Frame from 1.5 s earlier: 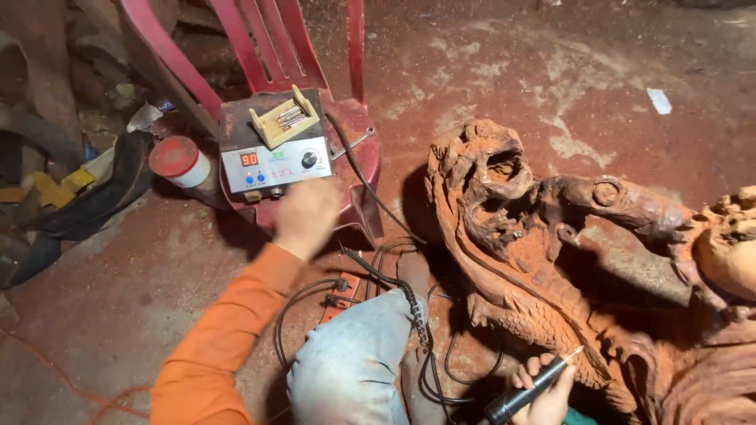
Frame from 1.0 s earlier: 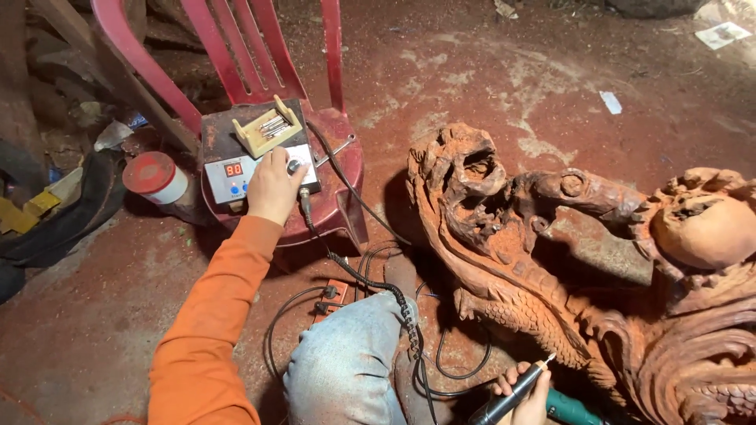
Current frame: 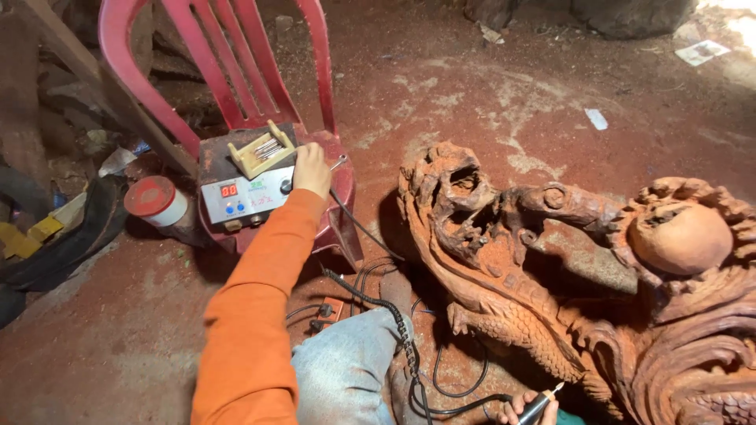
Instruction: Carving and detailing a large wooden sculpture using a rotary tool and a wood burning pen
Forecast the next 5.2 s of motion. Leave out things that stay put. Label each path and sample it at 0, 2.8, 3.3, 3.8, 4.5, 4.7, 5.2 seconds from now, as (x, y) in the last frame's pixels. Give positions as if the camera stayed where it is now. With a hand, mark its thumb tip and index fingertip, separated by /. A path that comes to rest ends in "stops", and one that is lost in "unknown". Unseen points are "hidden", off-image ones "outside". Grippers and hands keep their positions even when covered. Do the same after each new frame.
black rotary handpiece: (534, 411) hidden hidden outside (538, 419) (540, 414) (520, 372)
thin pointed carving bit: (559, 386) hidden hidden hidden hidden outside hidden

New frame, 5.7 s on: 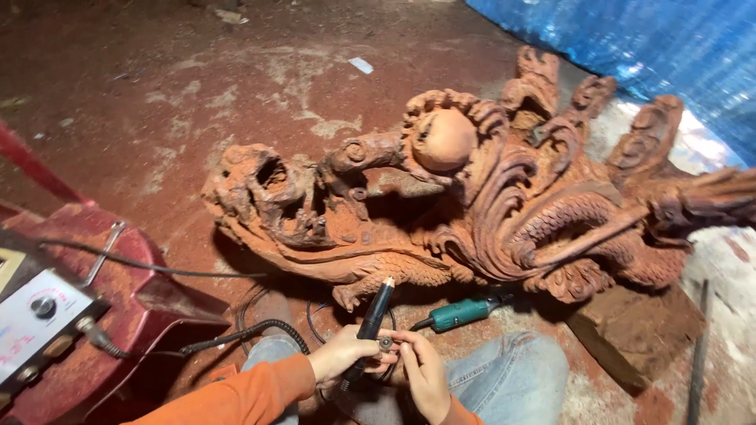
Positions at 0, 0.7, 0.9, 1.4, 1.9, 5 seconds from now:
black rotary handpiece: (370, 327) (387, 334) (392, 341) (418, 420) (414, 382) (493, 331)
small grinding disc bit: (385, 344) (409, 345) (438, 342) (512, 382) (476, 354) (542, 316)
left hand: (380, 348)/(398, 340) (394, 363)/(417, 340) (386, 373)/(420, 342) (402, 424)/(455, 417) (401, 400)/(436, 385) (487, 358)/(501, 357)
right hand: (404, 350)/(394, 334) (411, 351)/(411, 339) (443, 333)/(438, 343) (523, 375)/(528, 362) (483, 347)/(488, 342) unknown

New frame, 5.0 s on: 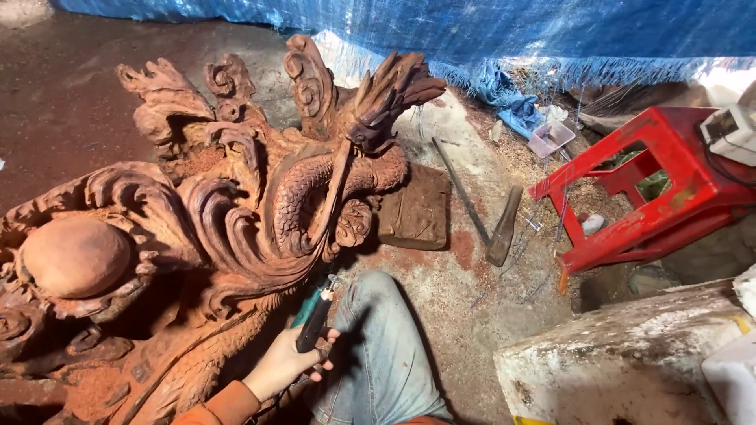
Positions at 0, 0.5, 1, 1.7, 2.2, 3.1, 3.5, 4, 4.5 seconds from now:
black rotary handpiece: (311, 328) (292, 347) (255, 393) (253, 402) (249, 407) stops
black smartphone: hidden (464, 282) (381, 263) (390, 305) (397, 328) stops
small grinding disc bit: (333, 279) (308, 294) (268, 328) (264, 337) (260, 344) stops
left hand: (321, 355)/(334, 338) (308, 374)/(317, 354) (275, 418)/(284, 385) outside/(277, 394) outside/(281, 397) stops

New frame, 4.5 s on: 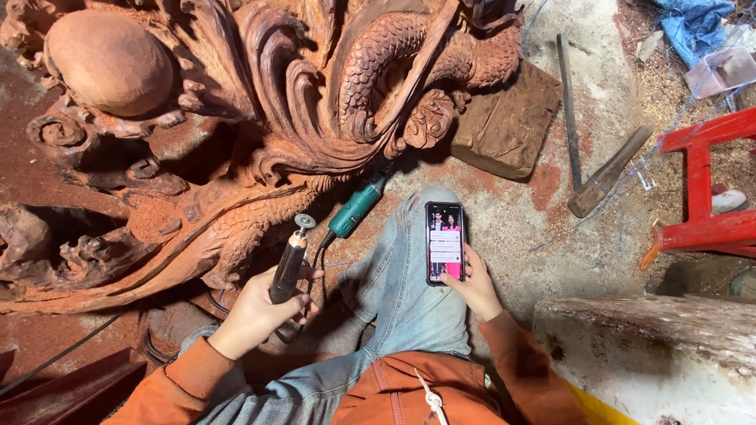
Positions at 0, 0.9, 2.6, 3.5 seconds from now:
black rotary handpiece: (286, 276) (284, 268) (341, 250) (254, 301)
small grinding disc bit: (305, 222) (301, 215) hidden (267, 248)
left hand: (302, 302)/(319, 276) (301, 295)/(309, 278) (348, 279)/(363, 255) (260, 336)/(277, 309)
right hand: (444, 280)/(460, 245) (429, 264)/(469, 228) unknown

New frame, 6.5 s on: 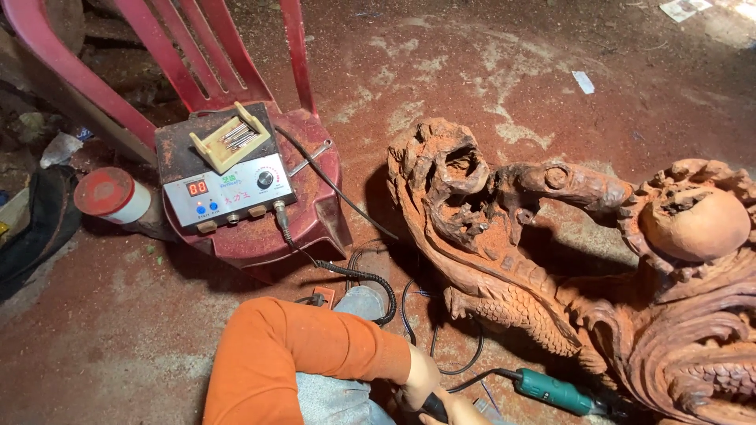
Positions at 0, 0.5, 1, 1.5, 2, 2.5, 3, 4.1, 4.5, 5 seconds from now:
black rotary handpiece: (433, 407) (484, 403) (517, 401) outside outside outside outside (545, 414) outside outside
thin pointed carving bit: hidden hidden hidden hidden hidden (484, 374) (487, 379) (476, 375) (472, 381) (467, 382)
small grinding disc bit: hidden hidden hidden (558, 368) (575, 397) (546, 381) (512, 412) outside (484, 402) (483, 392)
left hand: (423, 400)/(411, 385) (301, 184)/(301, 176) (262, 183)/(269, 167) (271, 179)/(279, 166) (456, 301)/(473, 296) (488, 356)/(501, 358) (496, 365)/(494, 362) (490, 364)/(490, 362) (481, 368)/(478, 368) (475, 369)/(473, 371)

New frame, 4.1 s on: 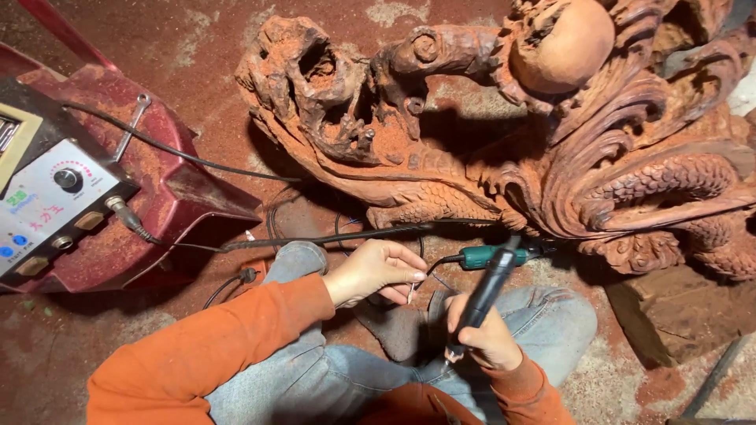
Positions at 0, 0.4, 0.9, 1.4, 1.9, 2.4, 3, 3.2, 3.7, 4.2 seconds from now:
black rotary handpiece: (482, 300) (517, 317) (501, 337) (495, 341) (496, 336) (494, 334) (495, 333) (492, 338) (497, 329) (483, 316)
small grinding disc bit: (445, 371) (426, 312) (417, 307) (414, 308) (419, 303) stops
left hand: (419, 276)/(422, 272) (415, 281)/(415, 281) stops
right hand: (460, 335)/(456, 328) (456, 309)/(459, 306) (435, 320)/(440, 314) (430, 322)/(435, 316) (434, 319)/(438, 314) (436, 319)/(442, 322) (439, 318)/(445, 322) (431, 320)/(438, 320) (440, 316)/(442, 319) (433, 312)/(439, 319)

